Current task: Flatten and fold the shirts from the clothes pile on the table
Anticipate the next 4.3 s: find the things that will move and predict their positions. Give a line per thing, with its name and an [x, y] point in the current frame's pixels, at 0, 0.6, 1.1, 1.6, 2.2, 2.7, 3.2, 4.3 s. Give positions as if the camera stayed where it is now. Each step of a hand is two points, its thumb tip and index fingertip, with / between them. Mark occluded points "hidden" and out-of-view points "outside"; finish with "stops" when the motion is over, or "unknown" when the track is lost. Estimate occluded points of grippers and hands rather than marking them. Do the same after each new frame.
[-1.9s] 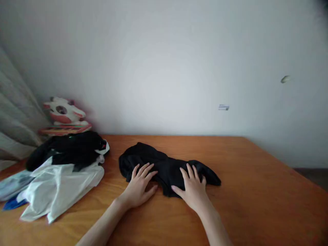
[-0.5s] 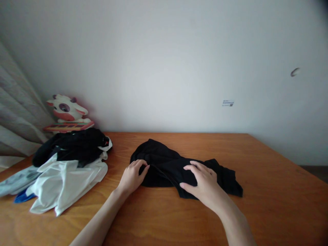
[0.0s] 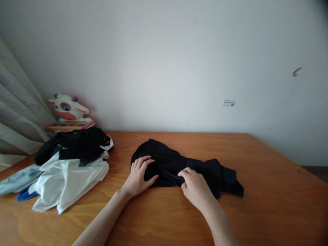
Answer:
black T-shirt with pink print: [178, 171] [184, 173] [179, 173] [180, 174] [179, 174] [164, 194] [168, 196] [166, 182]
left hand: [155, 174]/[154, 161] [160, 184]/[164, 182] [148, 169]/[150, 168] [143, 166]/[147, 166] [138, 170]/[144, 164] [134, 165]/[136, 167] unknown
right hand: [188, 183]/[178, 179] [165, 193]/[151, 192] [189, 174]/[180, 175] [197, 188]/[192, 183] [195, 185]/[191, 171] [201, 167]/[198, 167] [213, 203]/[221, 213] [197, 175]/[196, 175]

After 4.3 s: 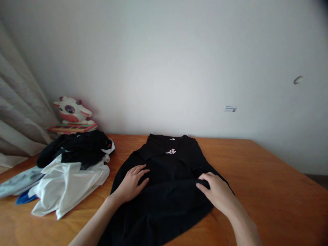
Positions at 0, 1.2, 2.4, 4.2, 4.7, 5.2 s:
black T-shirt with pink print: [167, 188] [168, 189] [169, 189] [172, 214] [175, 184] [169, 190]
left hand: [147, 179]/[150, 171] [146, 178]/[149, 170] [147, 203]/[140, 195] [135, 201]/[143, 185] [132, 179]/[137, 175] unknown
right hand: [199, 182]/[198, 182] [212, 165]/[221, 162] [206, 184]/[212, 182] [208, 211]/[202, 196] [207, 190]/[201, 182] [200, 179]/[195, 173]

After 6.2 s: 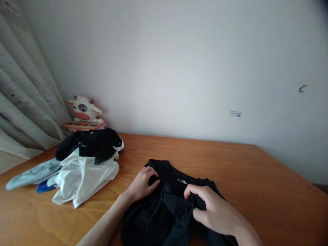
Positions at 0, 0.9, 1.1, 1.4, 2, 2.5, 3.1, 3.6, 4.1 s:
black T-shirt with pink print: [172, 208] [176, 212] [176, 208] [173, 194] [170, 194] [170, 204] [175, 195] [175, 198] [173, 199]
left hand: [160, 181]/[158, 179] [162, 189]/[164, 180] [160, 179]/[160, 171] [159, 167]/[157, 160] [160, 165]/[158, 158] [160, 165]/[158, 158] [159, 157]/[157, 153] [159, 189]/[160, 184] [151, 190]/[155, 188]
right hand: [195, 211]/[184, 204] [203, 191]/[201, 186] [201, 180]/[198, 175] [199, 165]/[195, 161] [169, 174]/[170, 170] [171, 205]/[176, 206] [179, 169]/[181, 175] [179, 170]/[180, 177] [181, 180]/[185, 191]

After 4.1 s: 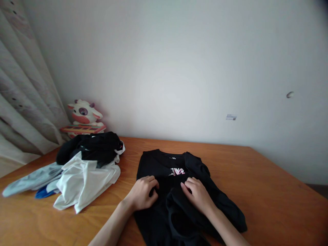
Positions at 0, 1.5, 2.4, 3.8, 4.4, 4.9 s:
black T-shirt with pink print: [175, 201] [183, 200] [181, 193] [183, 191] [183, 190] [185, 188]
left hand: [153, 192]/[158, 191] [158, 190]/[158, 187] [160, 159]/[158, 153] [163, 154]/[164, 153] [154, 235]/[164, 209] [132, 198]/[139, 196]
right hand: [182, 183]/[187, 194] [237, 193]/[237, 182] [190, 166]/[193, 159] [195, 164]/[199, 159] [198, 172]/[198, 170] [243, 226]/[229, 207]

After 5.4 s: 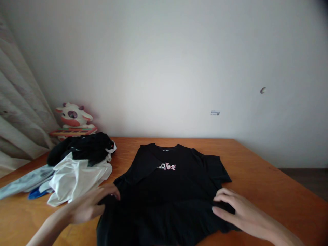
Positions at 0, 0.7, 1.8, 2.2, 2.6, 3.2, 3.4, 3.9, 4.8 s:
black T-shirt with pink print: [167, 197] [164, 187] [164, 187] [164, 187] [165, 185] [163, 185] [163, 185] [163, 185] [166, 187]

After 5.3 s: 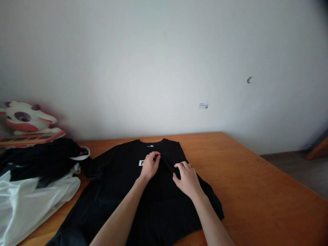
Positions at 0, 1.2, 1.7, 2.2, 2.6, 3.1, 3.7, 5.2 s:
black T-shirt with pink print: [150, 195] [149, 198] [148, 197] [147, 197] [147, 197] [147, 199] [148, 199] [141, 194]
left hand: [159, 157]/[160, 156] [154, 159]/[158, 156] [162, 164]/[165, 160] [180, 182]/[181, 181] [170, 167]/[170, 161] [158, 162]/[158, 159] [155, 158]/[155, 158] [187, 195]/[188, 182]
right hand: [177, 174]/[175, 168] [179, 182]/[177, 177] [196, 180]/[191, 173] [195, 179]/[191, 176] [195, 180]/[192, 177] [178, 182]/[178, 173] [180, 182]/[178, 184] [185, 168]/[180, 166]

